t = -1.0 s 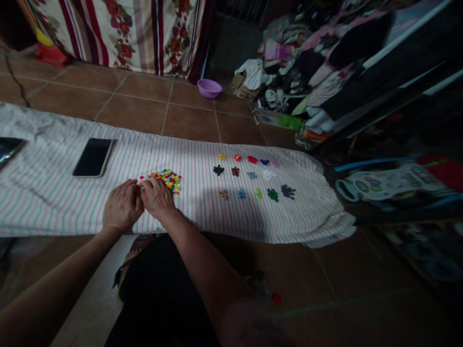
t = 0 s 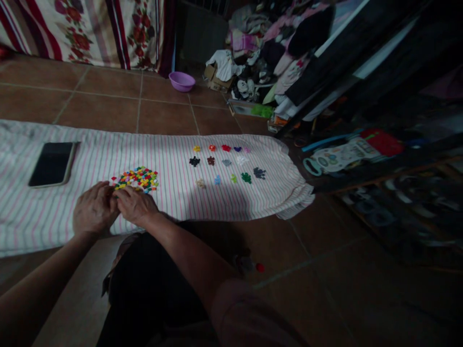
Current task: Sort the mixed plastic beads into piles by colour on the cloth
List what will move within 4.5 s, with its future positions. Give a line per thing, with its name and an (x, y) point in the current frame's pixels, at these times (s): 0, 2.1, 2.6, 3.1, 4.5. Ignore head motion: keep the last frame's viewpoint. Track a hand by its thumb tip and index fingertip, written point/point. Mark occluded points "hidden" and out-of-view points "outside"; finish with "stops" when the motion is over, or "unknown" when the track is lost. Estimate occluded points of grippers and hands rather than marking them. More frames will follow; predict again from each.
dark plastic bead: hidden (258, 192) (252, 185) (252, 185) hidden
right hand: (115, 199)/(114, 195) (256, 194)/(254, 189) (251, 186)/(250, 183) (251, 186)/(249, 185) (123, 186)/(118, 180)

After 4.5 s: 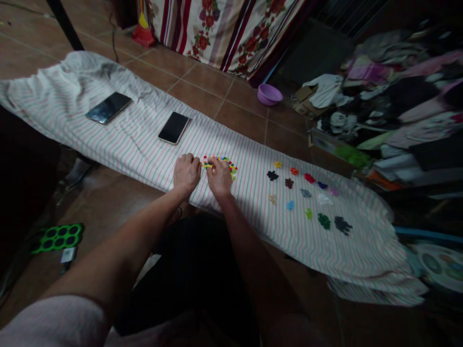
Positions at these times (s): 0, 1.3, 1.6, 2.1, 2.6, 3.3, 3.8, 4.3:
left hand: (201, 163)/(198, 165) (208, 163)/(207, 162) (208, 161)/(211, 159) (210, 157)/(212, 153) (212, 161)/(217, 159) (204, 162)/(208, 163) (209, 167)/(212, 167) (216, 168)/(218, 168)
right hand: (211, 168)/(208, 161) (214, 167)/(208, 161) (218, 164)/(214, 162) (233, 167)/(230, 163) (243, 172)/(239, 168) (232, 176)/(228, 172) (230, 175)/(225, 172) (227, 176)/(224, 171)

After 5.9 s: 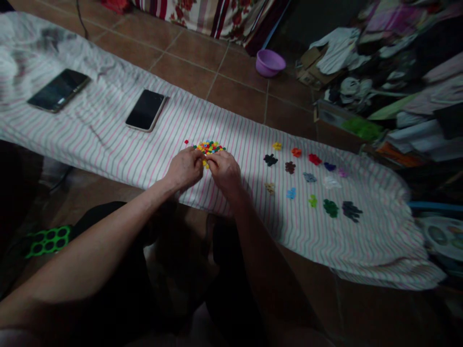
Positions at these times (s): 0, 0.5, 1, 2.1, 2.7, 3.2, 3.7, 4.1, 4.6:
brown plastic bead: hidden hidden hidden hidden hidden (219, 150) (272, 157) (304, 173) (300, 172)
left hand: (199, 160)/(203, 161) (199, 161)/(205, 161) (202, 162)/(208, 164) (187, 158)/(195, 158) (191, 158)/(195, 154) (198, 167)/(200, 156) unknown
right hand: (209, 160)/(203, 160) (210, 160)/(203, 161) (208, 160)/(205, 162) (208, 160)/(204, 160) (221, 161)/(218, 159) (220, 154)/(220, 152) (273, 157)/(275, 154) (305, 173)/(305, 170) (302, 173)/(298, 169)

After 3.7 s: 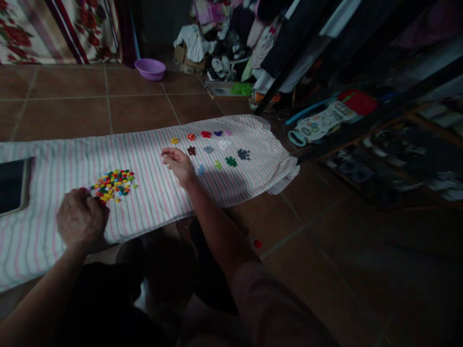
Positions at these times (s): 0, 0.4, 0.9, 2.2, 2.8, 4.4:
brown plastic bead: (162, 154) (194, 150) (196, 149) (197, 151) hidden hidden
right hand: (162, 154)/(162, 151) (194, 151)/(194, 148) (197, 150)/(194, 148) (201, 155)/(195, 149) (201, 156)/(195, 146) (134, 182)/(135, 184)

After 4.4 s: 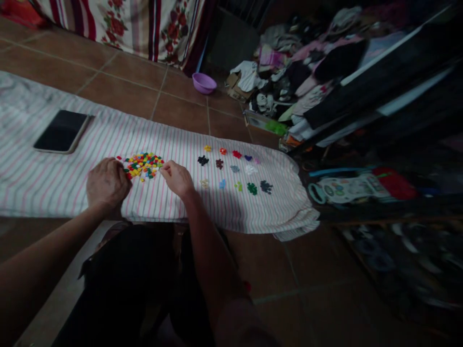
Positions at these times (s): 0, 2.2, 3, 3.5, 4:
lime green plastic bead: (161, 170) (236, 184) (235, 184) hidden hidden
left hand: (123, 170)/(124, 168) (128, 173)/(124, 181) (125, 171)/(123, 170) stops
right hand: (161, 171)/(161, 173) (235, 186)/(235, 182) (235, 185)/(236, 180) (235, 174)/(233, 169) (164, 169)/(158, 165)

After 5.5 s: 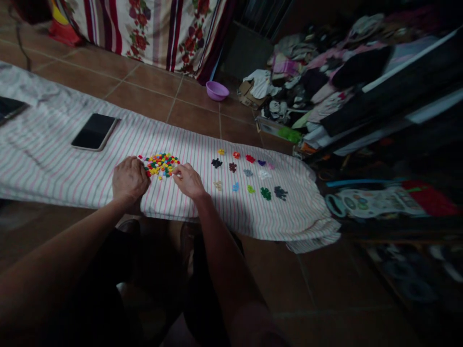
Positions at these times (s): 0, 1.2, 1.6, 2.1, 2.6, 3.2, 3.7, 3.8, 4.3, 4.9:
white plastic bead: (174, 173) (246, 175) (267, 175) (268, 176) hidden hidden hidden hidden hidden hidden
right hand: (176, 176)/(173, 175) (246, 180)/(244, 176) (271, 179)/(266, 175) (272, 180)/(267, 177) (226, 167)/(222, 164) (162, 163)/(157, 162) (159, 163)/(158, 163) (159, 162)/(158, 163) (155, 161)/(153, 162) (167, 166)/(160, 162)

